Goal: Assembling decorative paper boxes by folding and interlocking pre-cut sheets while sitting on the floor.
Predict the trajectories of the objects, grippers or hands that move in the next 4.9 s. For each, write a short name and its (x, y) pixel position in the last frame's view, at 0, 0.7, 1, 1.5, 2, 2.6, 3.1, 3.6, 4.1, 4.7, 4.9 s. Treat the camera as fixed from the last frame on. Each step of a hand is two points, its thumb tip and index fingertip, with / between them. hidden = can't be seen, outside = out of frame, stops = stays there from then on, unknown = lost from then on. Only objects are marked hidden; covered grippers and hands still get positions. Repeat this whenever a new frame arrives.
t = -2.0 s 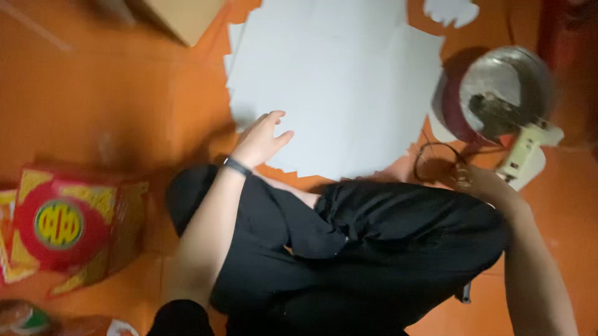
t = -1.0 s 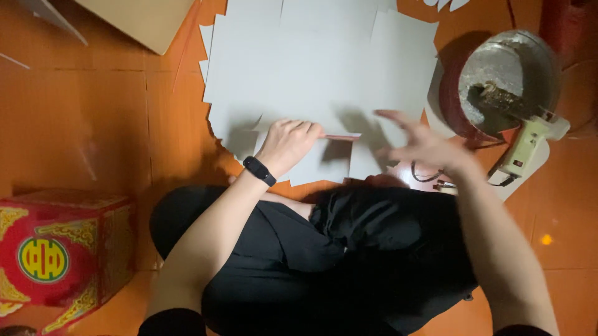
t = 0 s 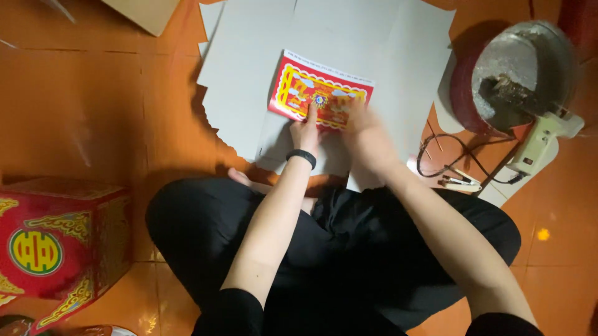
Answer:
red and gold printed box sheet with grey back: (341, 84) (334, 85) (335, 88) (335, 81) (349, 58) (356, 71) (342, 80) (355, 77) (344, 73) stops
left hand: (316, 101)/(317, 111) (295, 118)/(282, 113) (288, 113)/(273, 122) (217, 93)/(211, 104) (246, 109)/(278, 80) (269, 106)/(237, 81) (249, 85)/(237, 96) (306, 70)/(298, 71) (284, 69)/(295, 83) (273, 58)/(275, 29) (304, 69)/(305, 68)
right hand: (347, 128)/(350, 104) (331, 177)/(335, 136) (352, 155)/(352, 125) (343, 95)/(348, 76) (403, 70)/(405, 68) (333, 161)/(339, 145) (271, 155)/(261, 151) (336, 126)/(340, 113) (287, 165)/(293, 140) (315, 72)/(333, 59) (320, 90)/(322, 74)

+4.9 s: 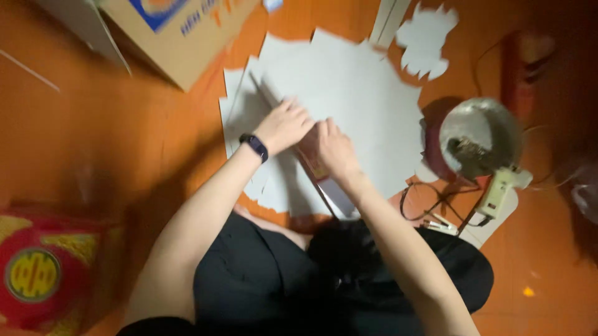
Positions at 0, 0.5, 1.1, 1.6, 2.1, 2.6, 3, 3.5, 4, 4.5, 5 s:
red and gold printed box sheet with grey back: (336, 126) (322, 171) (336, 168) (353, 121) (351, 120) (367, 130) (341, 132) (341, 134) (341, 137) stops
left hand: (308, 123)/(308, 122) (323, 186)/(312, 156) (289, 173)/(295, 165) (280, 149)/(264, 143) (296, 156)/(293, 151) (317, 141)/(320, 157) (300, 146)/(296, 154) (312, 123)/(308, 130) (315, 129)/(311, 132) (290, 138)/(275, 148) (296, 137)/(289, 115)
right hand: (319, 140)/(321, 129) (330, 179)/(337, 156) (392, 189)/(381, 176) (339, 204)/(332, 195) (326, 211)/(323, 199) (316, 193)/(318, 172) (330, 227)/(318, 226) (309, 142)/(305, 138) (325, 147)/(327, 147) (292, 174)/(289, 153) (294, 187)/(291, 171)

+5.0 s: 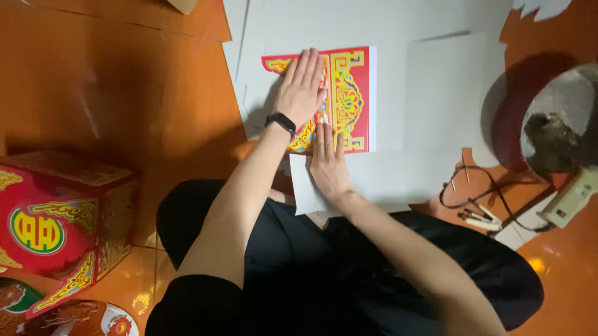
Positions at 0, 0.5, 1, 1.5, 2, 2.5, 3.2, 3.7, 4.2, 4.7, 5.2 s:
red and gold printed box sheet with grey back: (383, 98) (377, 98) (414, 176) (421, 237) (496, 236) (409, 81) (396, 82) (401, 79) (380, 81) (406, 80) (401, 80)
left hand: (326, 88)/(322, 56) (389, 126)/(399, 84) (406, 151)/(421, 122) (403, 241)/(373, 211) (264, 180)/(260, 203) (311, 143)/(317, 132) (277, 23)/(269, 4) (275, 59)/(289, 59) (264, 45)/(245, 62) (316, 89)/(317, 106) (317, 101)/(324, 104)
right hand: (316, 153)/(315, 132) (368, 114)/(364, 110) (437, 180)/(447, 155) (491, 241)/(483, 235) outside (358, 191)/(356, 155) (308, 159)/(306, 139) (316, 147)/(315, 125) (327, 184)/(328, 174) (345, 138)/(337, 127) (343, 157)/(332, 132)

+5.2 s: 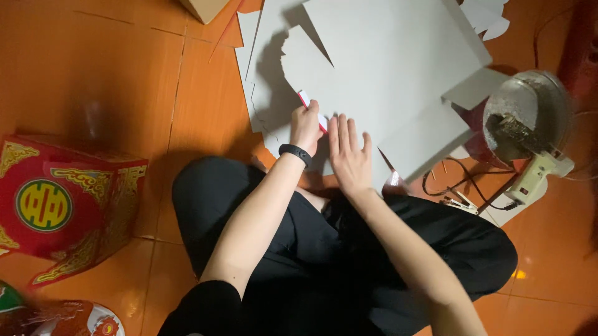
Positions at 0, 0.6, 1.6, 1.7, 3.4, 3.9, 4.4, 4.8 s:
red and gold printed box sheet with grey back: (388, 79) (392, 83) (377, 93) (389, 89) (390, 110) (376, 104) (390, 125) (403, 126)
left hand: (316, 101)/(321, 107) (333, 85)/(329, 86) (345, 91)/(335, 111) (357, 113)/(341, 126) (323, 66)/(323, 58) (338, 65)/(352, 50) (365, 43)/(377, 44) (415, 59)/(400, 38)
right hand: (342, 142)/(332, 119) (355, 144)/(350, 152) (364, 117)/(365, 122) (381, 101)/(380, 111) (515, 80)/(531, 64) unknown

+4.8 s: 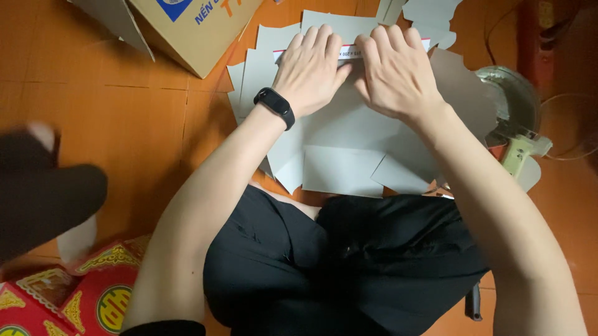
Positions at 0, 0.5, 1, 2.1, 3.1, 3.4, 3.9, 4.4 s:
red and gold printed box sheet with grey back: (355, 117) (352, 110) (354, 113) (354, 107) (357, 105) (360, 102) (351, 102) (354, 97)
small cream stapler: (455, 196) (455, 196) (455, 196) (455, 196) (455, 196) (455, 196) (455, 196) (475, 202)
left hand: (351, 63)/(335, 50) (311, 71)/(306, 73) (316, 95)/(324, 75) (316, 116)/(280, 78) (311, 116)/(306, 90) (305, 98)/(313, 92) (294, 83)/(302, 82) (296, 81)/(303, 81)
right hand: (357, 66)/(366, 46) (376, 78)/(384, 42) (287, 148)/(297, 117) (332, 112)/(323, 94) (329, 108)/(322, 99) (326, 104)/(317, 88) (466, 129)/(472, 145) (443, 168)/(444, 169)

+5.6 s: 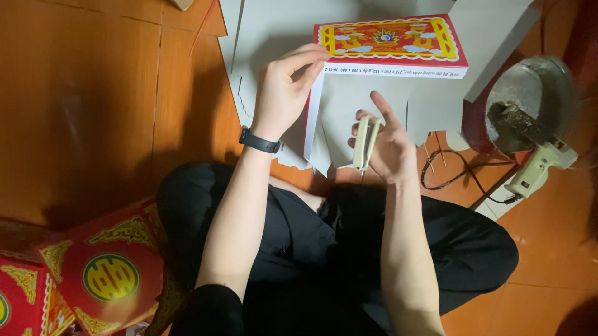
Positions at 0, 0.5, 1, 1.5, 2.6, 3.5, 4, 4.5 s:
red and gold printed box sheet with grey back: (388, 84) (392, 86) (388, 87) (391, 98) (371, 95) (380, 141) (378, 149) (379, 167)
small cream stapler: (364, 143) (353, 152) (320, 98) (312, 107) (443, 186) stops
left hand: (319, 62)/(330, 62) (318, 65)/(329, 65) (314, 72)/(324, 70) (298, 81)/(322, 82) (289, 98)/(283, 82) (278, 167)/(286, 162) (375, 96)/(372, 28) (366, 107)/(411, 79)
right hand: (381, 136)/(372, 96) (343, 151)/(353, 123) (320, 104)/(322, 82) (305, 108)/(308, 93) (425, 102)/(432, 101) (492, 106)/(457, 82) (459, 107)/(451, 99) (443, 145)/(446, 94)

